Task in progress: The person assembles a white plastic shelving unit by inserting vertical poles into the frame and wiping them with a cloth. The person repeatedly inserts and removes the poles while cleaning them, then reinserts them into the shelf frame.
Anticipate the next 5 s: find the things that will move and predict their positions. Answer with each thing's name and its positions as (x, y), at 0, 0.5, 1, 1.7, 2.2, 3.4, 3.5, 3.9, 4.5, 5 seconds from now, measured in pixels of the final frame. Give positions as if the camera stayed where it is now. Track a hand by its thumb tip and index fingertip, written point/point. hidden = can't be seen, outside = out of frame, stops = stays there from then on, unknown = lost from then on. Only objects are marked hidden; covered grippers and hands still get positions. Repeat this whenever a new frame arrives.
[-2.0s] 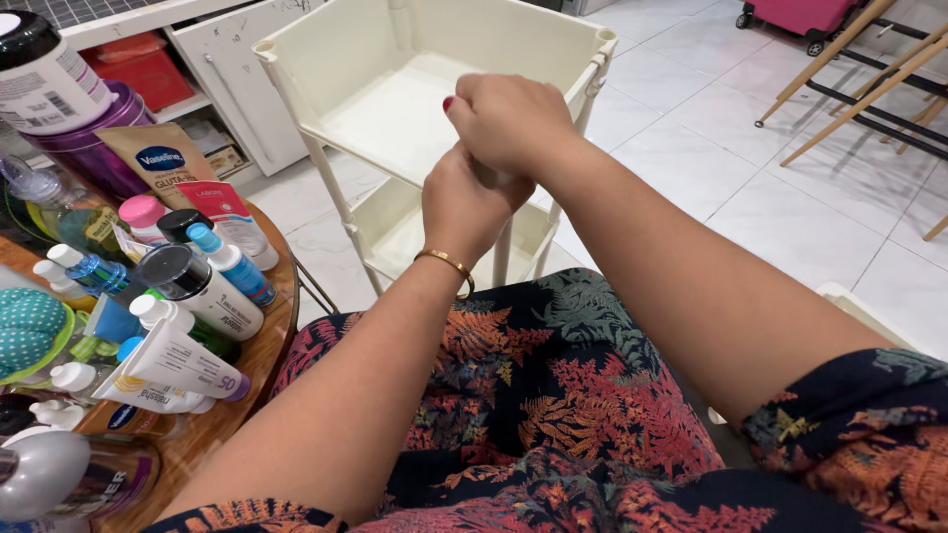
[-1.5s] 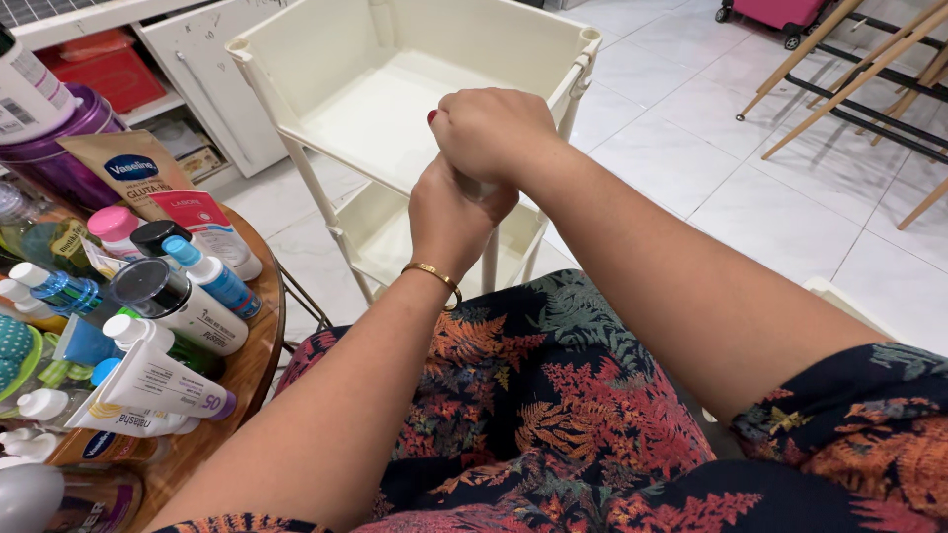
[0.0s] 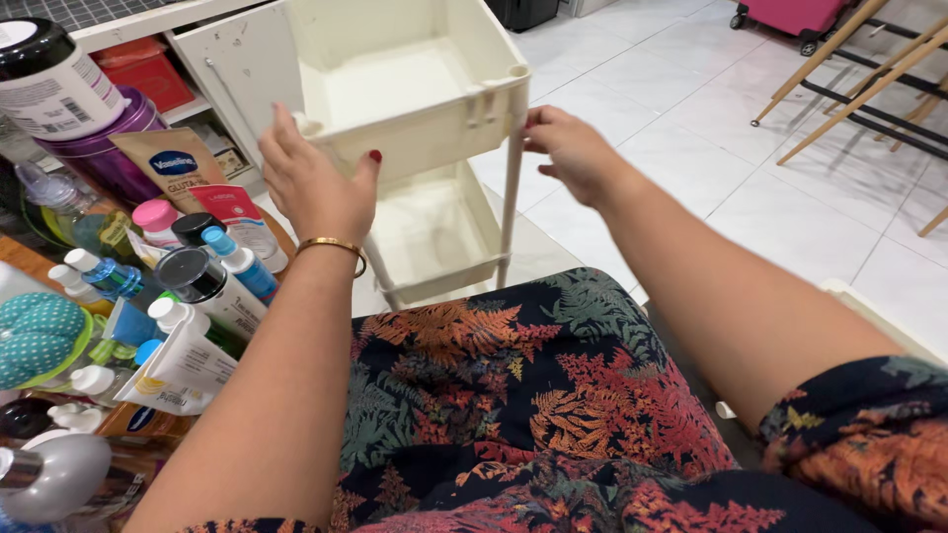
white plastic shelving unit: (422, 148) (356, 160) (355, 157) (475, 136) (479, 149) (482, 141) (475, 143) (476, 164) (466, 138) (452, 156)
left hand: (380, 160)/(284, 95) (465, 147)/(454, 84) (467, 160)/(458, 104) (489, 178)/(484, 120) (483, 183)/(500, 97) (509, 200)/(479, 108) (511, 198)/(478, 115) (517, 184)/(472, 118) (501, 186)/(483, 139) (400, 167)/(348, 93)
right hand: (525, 127)/(515, 124) (469, 161)/(466, 170) (475, 172)/(473, 187) (492, 188)/(468, 212) (501, 193)/(475, 236) (554, 112)/(550, 123) (511, 52)/(516, 58) (437, 78)/(454, 128) (433, 30)/(459, 41) (494, 91)/(499, 84)

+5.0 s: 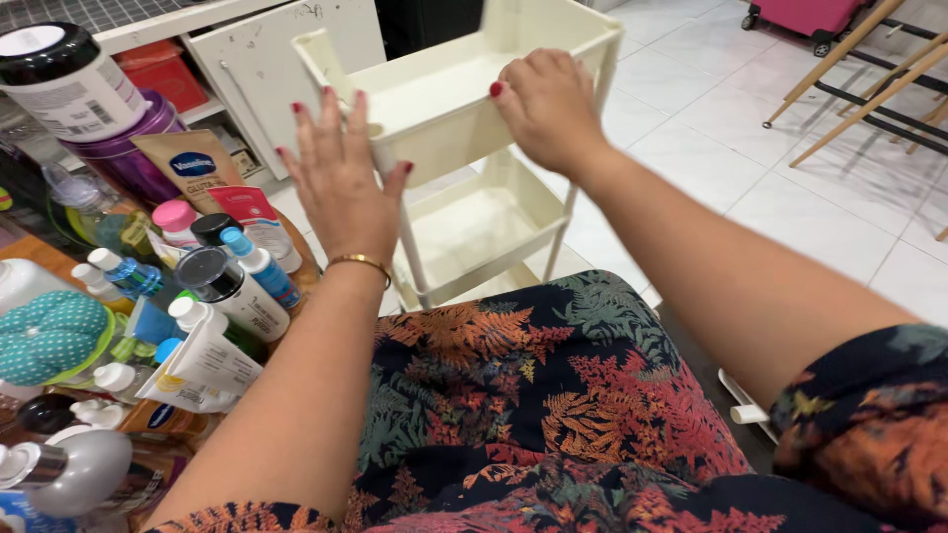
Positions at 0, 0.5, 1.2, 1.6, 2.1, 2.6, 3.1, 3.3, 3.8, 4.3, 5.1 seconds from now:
white plastic shelving unit: (459, 155) (465, 150) (441, 135) (437, 141) (433, 144) (411, 154) (400, 147) (394, 155) (393, 158) (418, 143) (508, 161)
left hand: (407, 167)/(356, 94) (452, 181)/(446, 94) (533, 191)/(526, 115) (531, 193)/(521, 130) (527, 188)/(511, 134) (532, 195)/(496, 125) (528, 201)/(496, 132) (530, 210)/(474, 117) (529, 213)/(440, 112) (498, 205)/(433, 109) (459, 194)/(417, 144)
right hand: (501, 90)/(505, 84) (586, 154)/(622, 118) (494, 224)/(491, 236) (497, 222)/(500, 236) (504, 231)/(494, 229) (500, 85)/(499, 100) (480, 50)/(494, 66) (484, 15)/(491, 40) (446, 81)/(469, 97) (550, 56)/(559, 76) (667, 241)/(657, 208)

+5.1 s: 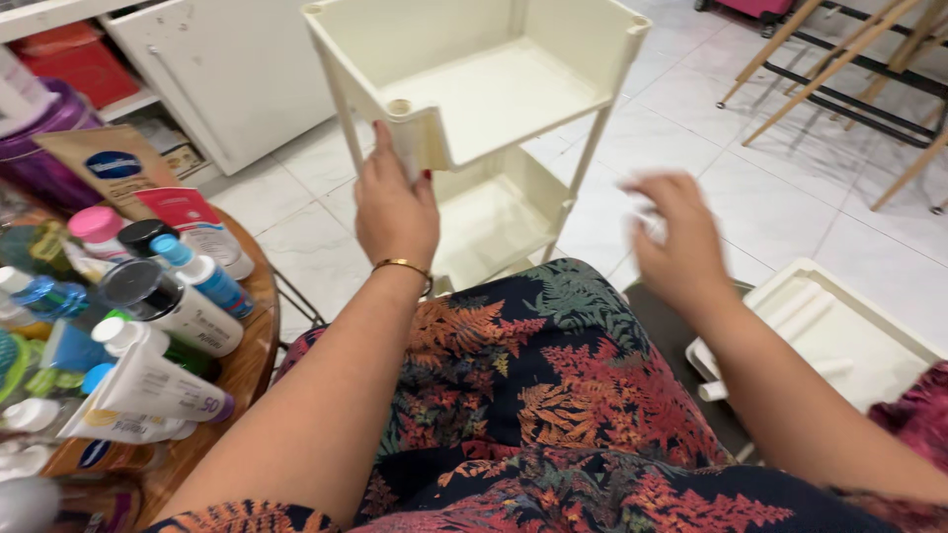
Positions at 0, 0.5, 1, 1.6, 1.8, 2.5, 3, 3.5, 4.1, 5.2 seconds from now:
white plastic shelving unit: (474, 141) (469, 188) stops
white plastic pole: (720, 389) (763, 367) outside (735, 236) (737, 247) (623, 341) (601, 319) (572, 315) (574, 280) (662, 233)
red and pink patterned cloth: (915, 415) (915, 415) outside (662, 344) (626, 302) (584, 225) (565, 208) (533, 216) (575, 244) (616, 357)
left hand: (424, 181)/(377, 128) (529, 245)/(473, 200) (629, 261)/(624, 240) (606, 229)/(639, 228) (576, 222)/(606, 221) (523, 180)/(544, 175) (501, 166)/(531, 169) (468, 166)/(521, 186) (519, 192)/(560, 215) (640, 249)/(615, 264)
right hand: (636, 220)/(626, 187) (786, 375)/(781, 360) outside (709, 205)/(680, 201) (699, 226)/(690, 198) (614, 279)/(604, 289) (602, 266)/(610, 281) (592, 264)/(595, 287) (599, 247)/(588, 262) (713, 122)/(694, 142)

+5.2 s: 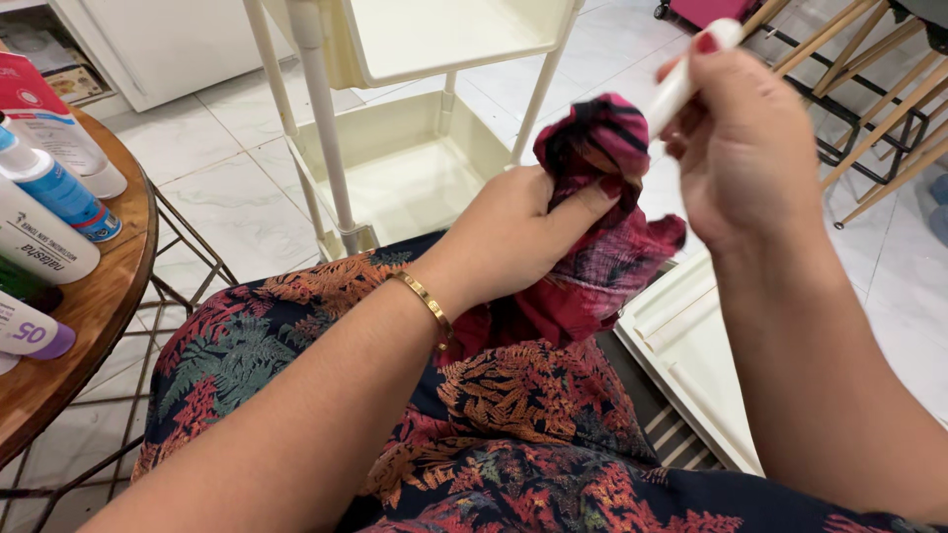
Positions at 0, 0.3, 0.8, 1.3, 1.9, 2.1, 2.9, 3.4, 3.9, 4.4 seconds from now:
white plastic pole: (659, 111) (597, 170) (565, 226) (559, 232) (564, 227) (610, 139) (526, 245) (525, 255) (517, 264) (519, 261)
red and pink patterned cloth: (592, 230) (583, 222) (583, 226) (589, 225) (608, 227) (564, 237) (569, 213) stops
left hand: (610, 191)/(578, 218) (608, 178)/(574, 218) (612, 177)/(573, 218) (619, 170)/(606, 188) (596, 164)/(631, 191) (581, 215)/(571, 191) (576, 136)/(595, 174) (587, 172)/(573, 203) (593, 164)/(565, 199) (599, 161)/(578, 205)
right hand: (706, 56)/(682, 78) (675, 79)/(661, 94) (635, 98)/(646, 65) (631, 106)/(638, 81) (647, 77)/(628, 70) (632, 91)/(652, 85) (613, 103)/(590, 95) (610, 107)/(620, 115) (605, 122)/(595, 112) (619, 100)/(620, 95)

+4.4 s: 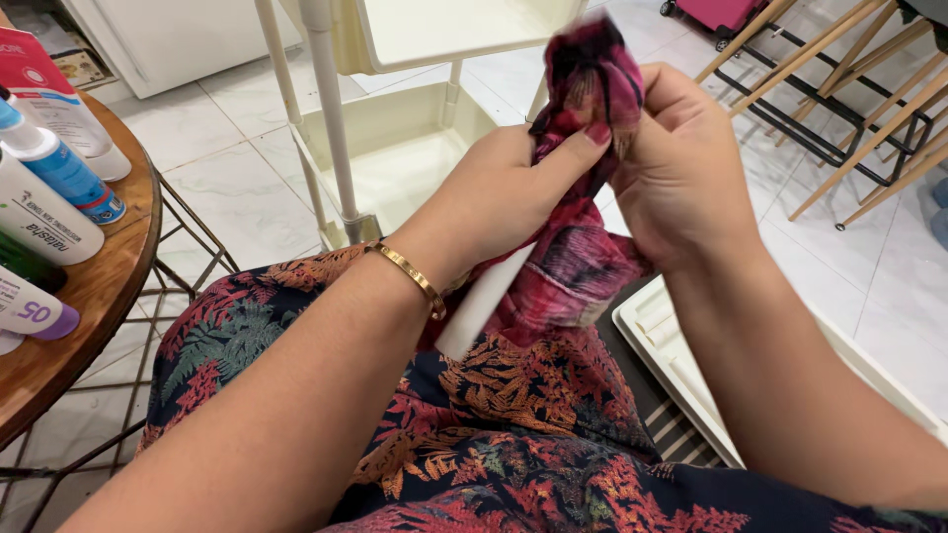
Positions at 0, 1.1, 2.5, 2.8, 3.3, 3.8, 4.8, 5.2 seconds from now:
white plastic pole: (518, 252) (520, 252) (577, 224) (673, 143) (670, 151) (477, 196) (500, 214) (491, 210)
red and pink patterned cloth: (566, 207) (562, 212) (572, 249) (563, 260) (560, 271) (483, 130) (504, 132) (486, 122)
left hand: (602, 151)/(579, 196) (588, 132)/(585, 196) (606, 219)/(584, 206) (613, 217)/(569, 236) (613, 226)/(566, 259) (453, 61)/(418, 29) (403, 43)/(459, 74) (384, 47)/(437, 64)
right hand: (624, 89)/(625, 85) (604, 89)/(590, 93) (618, 113)/(659, 146) (718, 41)/(728, 77) (743, 28)/(722, 92) (482, 219)/(499, 212) (512, 200)/(509, 249) (505, 202)/(504, 226)

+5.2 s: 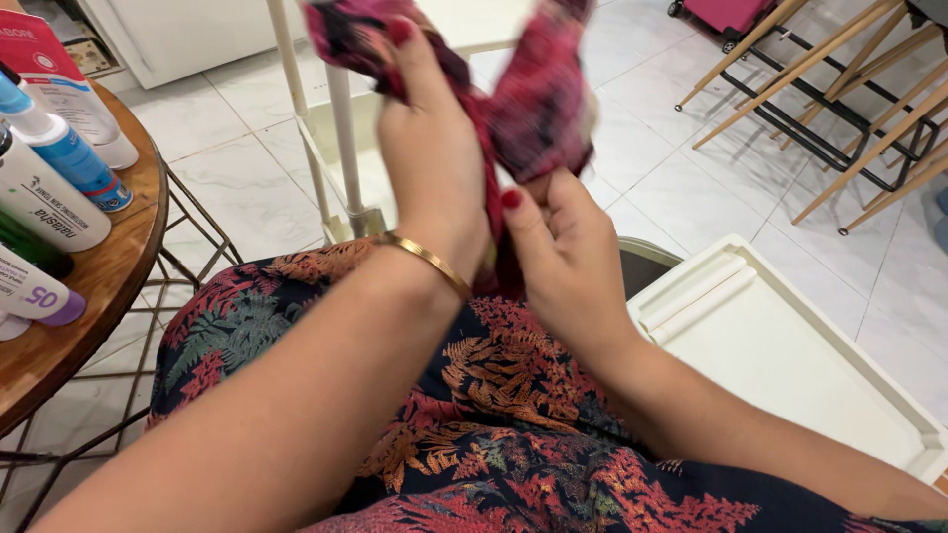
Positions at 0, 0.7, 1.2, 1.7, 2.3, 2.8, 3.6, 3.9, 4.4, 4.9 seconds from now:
white plastic shelving unit: (370, 92) (370, 92) (370, 92) (370, 92) (429, 70) (423, 29) outside outside (420, 11) (389, 24)
white plastic pole: (499, 200) (544, 128) (580, 68) (643, 62) outside outside outside outside outside outside
red and pink patterned cloth: (496, 111) (514, 118) (516, 189) (431, 329) (389, 323) stops
left hand: (396, 32)/(447, 52) (510, 69)/(515, 111) (548, 118)/(515, 156) (491, 267)/(468, 244) (402, 13)/outside (423, 47)/(391, 13) (447, 46)/(405, 8) (445, 53)/(410, 13) stops
right hand: (514, 192)/(512, 216) (567, 98)/(568, 143) (606, 18)/(562, 44) outside outside outside outside outside outside outside

